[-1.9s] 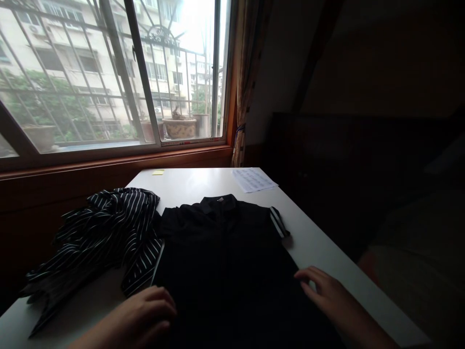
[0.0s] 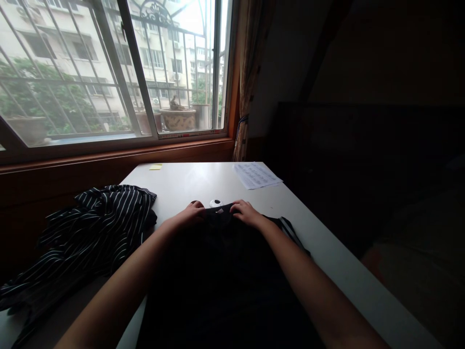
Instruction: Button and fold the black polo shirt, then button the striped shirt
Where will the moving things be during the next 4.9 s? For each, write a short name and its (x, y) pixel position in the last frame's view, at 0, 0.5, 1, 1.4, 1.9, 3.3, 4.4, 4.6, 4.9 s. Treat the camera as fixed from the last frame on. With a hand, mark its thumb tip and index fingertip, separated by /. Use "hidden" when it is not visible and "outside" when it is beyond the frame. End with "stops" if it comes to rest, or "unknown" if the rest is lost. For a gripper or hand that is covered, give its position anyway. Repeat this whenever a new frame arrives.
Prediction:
black polo shirt: (224, 273) (222, 268) (223, 268) (222, 272) (222, 272) (228, 277) (235, 285) stops
left hand: (202, 221)/(206, 217) (200, 208)/(200, 205) (210, 257)/(218, 243) (206, 265)/(213, 257) unknown
right hand: (235, 215)/(231, 211) (235, 206)/(232, 201) (221, 237)/(215, 227) (221, 237)/(215, 227) (222, 237)/(216, 227) (262, 226)/(258, 215) (279, 240)/(273, 227) (280, 235)/(274, 224) (279, 235)/(273, 223)

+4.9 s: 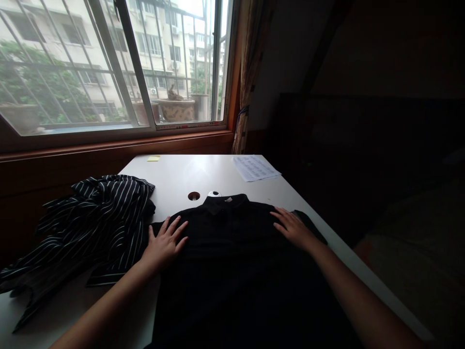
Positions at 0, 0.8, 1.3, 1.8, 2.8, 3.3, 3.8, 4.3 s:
black polo shirt: (234, 269) (222, 267) (223, 260) (221, 263) (225, 266) stops
left hand: (186, 237)/(188, 222) (210, 218)/(216, 208) (213, 213)/(213, 212) (210, 213)/(214, 205) (226, 241)/(224, 237) (221, 242)/(223, 238) (225, 241)/(221, 240) (222, 238)/(223, 240)
right hand: (275, 225)/(271, 213) (228, 218)/(221, 207) (237, 213)/(234, 211) (234, 229)/(224, 223) (228, 233)/(228, 233) (230, 232)/(223, 222) (229, 235)/(226, 234) (230, 238)/(225, 237)

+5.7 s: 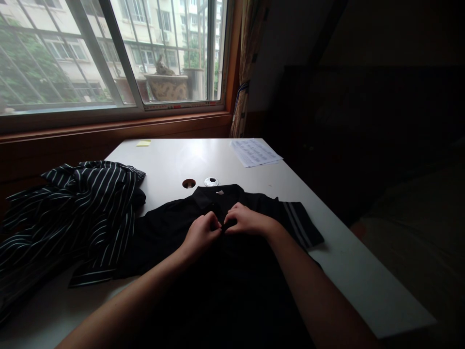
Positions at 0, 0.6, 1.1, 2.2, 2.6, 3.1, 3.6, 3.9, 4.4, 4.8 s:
left hand: (219, 230)/(218, 228) (219, 220)/(208, 221) (221, 224)/(208, 220) (222, 229)/(223, 228) (220, 226)/(221, 225) (222, 227)/(215, 223) (223, 226)/(222, 225) (222, 225)/(223, 224) (223, 226)/(219, 226) (224, 225)/(219, 226)
right hand: (228, 234)/(224, 226) (226, 222)/(221, 216) (225, 229)/(222, 222) (226, 230)/(225, 225) (226, 230)/(225, 231) (227, 229)/(223, 228) (228, 228)/(224, 227) (227, 227)/(224, 226) stops

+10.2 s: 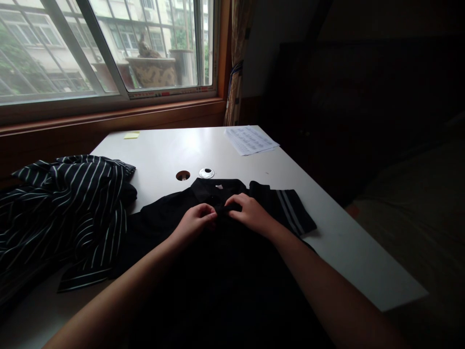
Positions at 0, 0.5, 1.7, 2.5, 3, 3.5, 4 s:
left hand: (221, 215)/(217, 216) (209, 212)/(213, 200) (201, 200)/(201, 196) (201, 242)/(209, 222) (207, 230)/(209, 226) (214, 216)/(216, 213) (215, 216)/(217, 216)
right hand: (231, 213)/(226, 208) (253, 191)/(246, 182) (221, 222)/(221, 198) (222, 227)/(221, 205) (225, 233)/(224, 210) (227, 208)/(219, 202) (225, 212)/(218, 210)

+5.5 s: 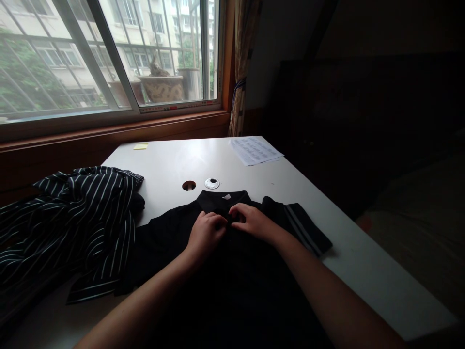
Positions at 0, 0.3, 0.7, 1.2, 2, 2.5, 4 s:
left hand: (224, 226)/(228, 226) (222, 224)/(227, 222) (223, 223)/(226, 220) (226, 228)/(223, 219) (226, 225)/(220, 218) (227, 225)/(221, 219) (224, 224)/(225, 224)

